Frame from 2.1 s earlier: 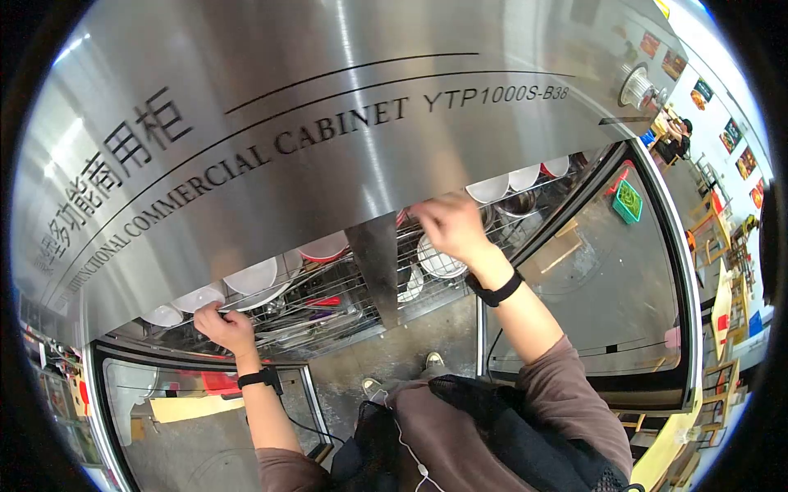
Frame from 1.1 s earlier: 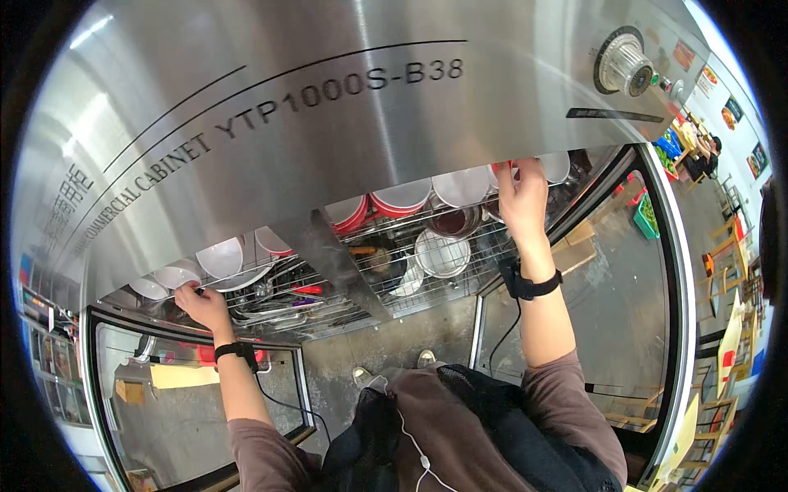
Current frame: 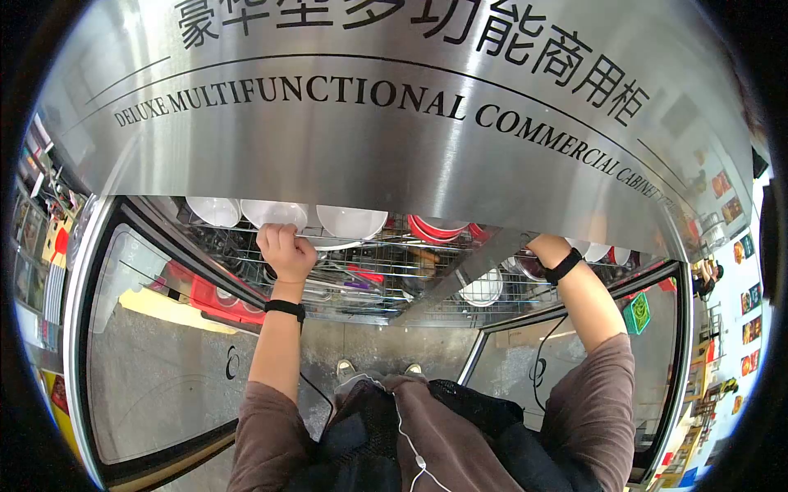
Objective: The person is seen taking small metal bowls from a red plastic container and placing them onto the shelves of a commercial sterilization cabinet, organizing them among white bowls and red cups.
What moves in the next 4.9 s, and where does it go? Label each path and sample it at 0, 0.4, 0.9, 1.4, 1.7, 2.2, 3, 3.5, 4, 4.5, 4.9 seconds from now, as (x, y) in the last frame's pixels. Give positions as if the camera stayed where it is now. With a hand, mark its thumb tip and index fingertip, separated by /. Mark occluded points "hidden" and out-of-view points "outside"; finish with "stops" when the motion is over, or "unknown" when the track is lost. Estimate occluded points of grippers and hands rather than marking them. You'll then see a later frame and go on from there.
red bowl with white inside: hidden hidden hidden hidden hidden hidden (582, 243) (550, 241) (522, 240) hidden hidden
right hand: (514, 221)/(512, 205) (544, 217)/(546, 201) (560, 248)/(562, 243) (587, 250)/(586, 244) (574, 249)/(576, 243) (577, 238)/(578, 232) (585, 235)/(586, 231) (556, 246)/(555, 232) (529, 246)/(528, 236) (563, 216)/(569, 205) (585, 233)/(588, 227)

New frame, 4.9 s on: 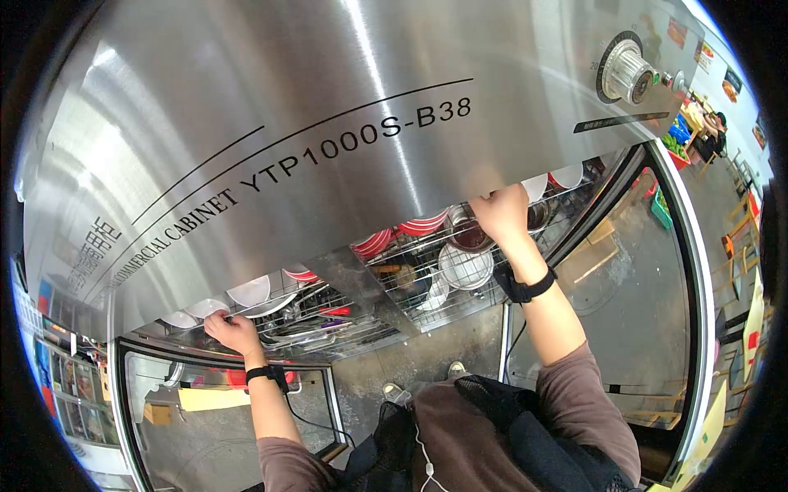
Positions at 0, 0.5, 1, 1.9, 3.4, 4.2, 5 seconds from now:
right hand: (469, 187)/(475, 176) (418, 209)/(412, 197) (362, 222)/(364, 201) (491, 187)/(503, 180) (528, 177)/(522, 162) (443, 162)/(440, 139) (549, 180)/(554, 171)

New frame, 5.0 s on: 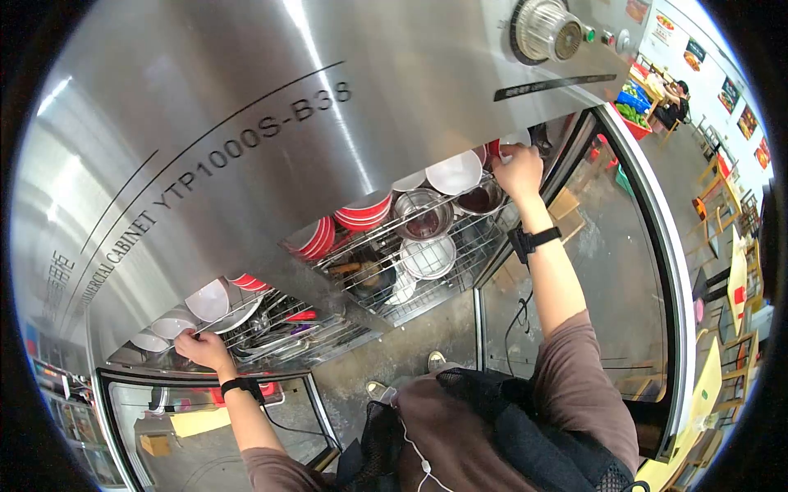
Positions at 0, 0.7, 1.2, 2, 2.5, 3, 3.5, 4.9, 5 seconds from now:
red bowl with white inside: (454, 172) (454, 172) hidden hidden (460, 177) (468, 194) (321, 354) hidden hidden
left hand: (198, 336)/(191, 332) (198, 336)/(192, 331) (198, 336)/(191, 329) (198, 336)/(190, 328) (198, 335)/(192, 330) (208, 357)/(189, 342) (291, 396)/(289, 387) (220, 244)/(217, 232) (216, 240)/(212, 228)
right hand: (496, 158)/(502, 149) (450, 168)/(440, 155) (335, 186)/(331, 174) (383, 170)/(384, 155) (476, 160)/(481, 153) (479, 191)/(477, 189) (311, 340)/(316, 334) (381, 271)/(383, 269) (381, 273)/(384, 270)

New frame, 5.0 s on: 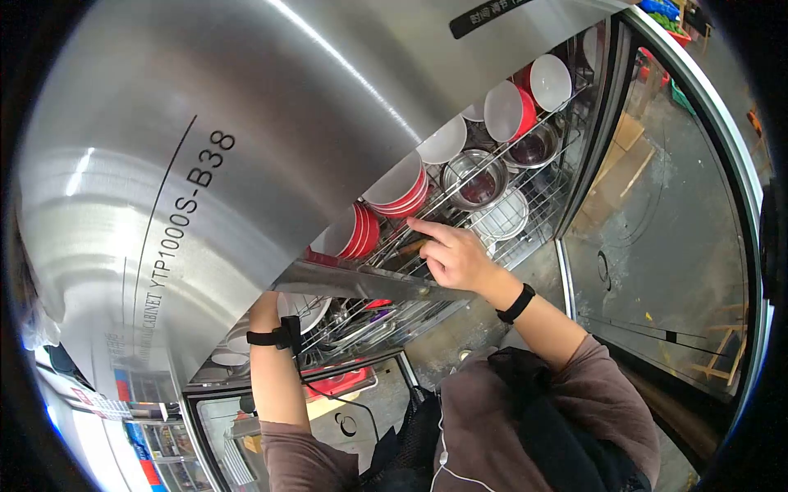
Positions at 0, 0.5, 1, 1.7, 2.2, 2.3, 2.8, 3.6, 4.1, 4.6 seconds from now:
left hand: (270, 255)/(265, 245) (268, 265)/(265, 254) (314, 295)/(312, 288) (315, 252)/(306, 239) (302, 308)/(295, 297) (299, 325)/(296, 315) (295, 375)/(291, 369) (293, 406)/(281, 393) (278, 407)/(265, 394) (247, 383)/(230, 373)
right hand: (431, 258)/(433, 256) (432, 260)/(436, 258) (436, 260)/(437, 260) (436, 261)/(442, 259) (447, 252)/(445, 252) (458, 239)/(447, 229) (422, 301)/(411, 296) (248, 347)/(256, 338) (245, 329)/(255, 325) (253, 354)/(259, 348)

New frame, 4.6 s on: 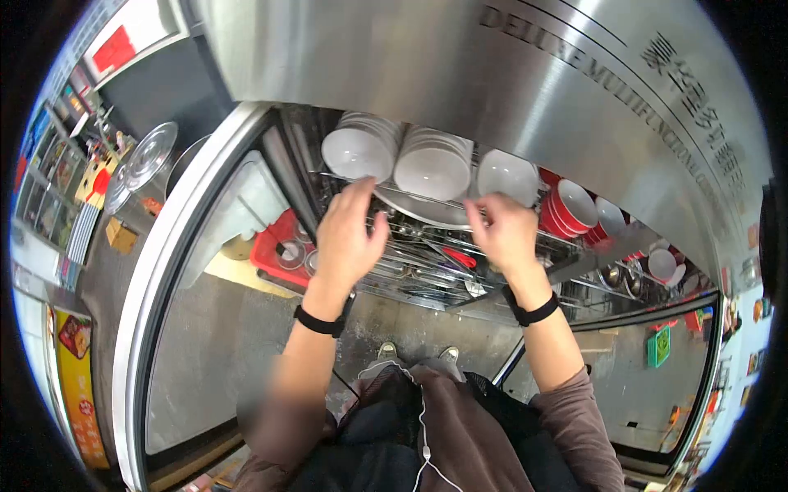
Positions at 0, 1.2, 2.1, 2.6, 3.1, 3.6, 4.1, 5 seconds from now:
glass cabinet door with 360° sticker: (212, 307) (221, 320) (407, 327) stops
left hand: (378, 215)/(372, 178) (247, 460)/(214, 449) (219, 461)/(224, 455) (189, 420)/(193, 413) (163, 331)/(169, 325) (187, 281)/(193, 276) (218, 267)/(227, 264) (259, 240)/(261, 238)
right hand: (468, 205)/(482, 210) (500, 388)/(504, 386) (383, 437)/(385, 432) (415, 431)/(424, 434) (311, 339)/(317, 340) (260, 265)/(272, 258) (277, 255)/(295, 239) (273, 239)/(293, 235)

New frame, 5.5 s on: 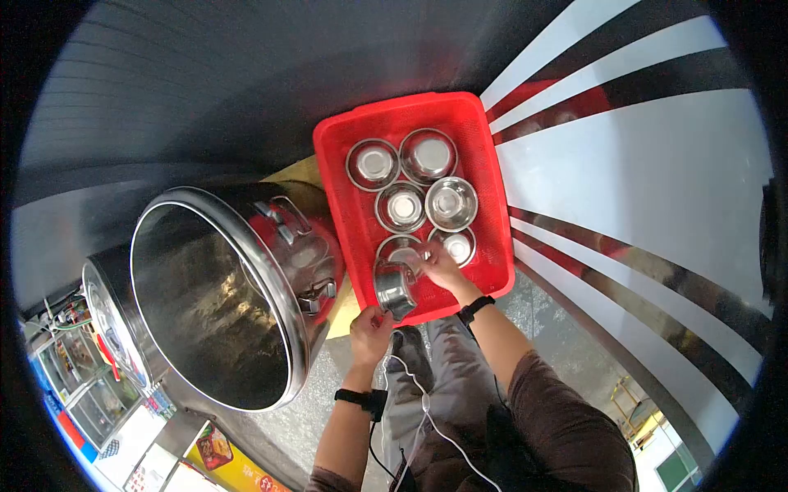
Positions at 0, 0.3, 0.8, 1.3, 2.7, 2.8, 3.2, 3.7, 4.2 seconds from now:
glass cabinet door with 360° sticker: (685, 370) (685, 370) (685, 370) (685, 370) (685, 370) (685, 370) (685, 370) (683, 373) (646, 419)
small steel bowl: (394, 290) (388, 310) (394, 309) (407, 313) outside outside (413, 456) (422, 462) (469, 469)
small steel bowl: (451, 204) (451, 204) (451, 206) (452, 208) outside outside (420, 467) (429, 469) (476, 476)
left hand: (389, 313)/(384, 322) (386, 330)/(381, 334) (392, 330)/(387, 331) (399, 342)/(393, 337) outside outside (417, 469)/(408, 465) (428, 464)/(416, 465) (475, 474)/(470, 470)
right hand: (407, 261)/(414, 253) (443, 237)/(445, 229) (448, 241)/(450, 242) (458, 238)/(458, 235) outside outside (551, 413)/(555, 401) (629, 412)/(643, 396) (579, 451)/(588, 434)

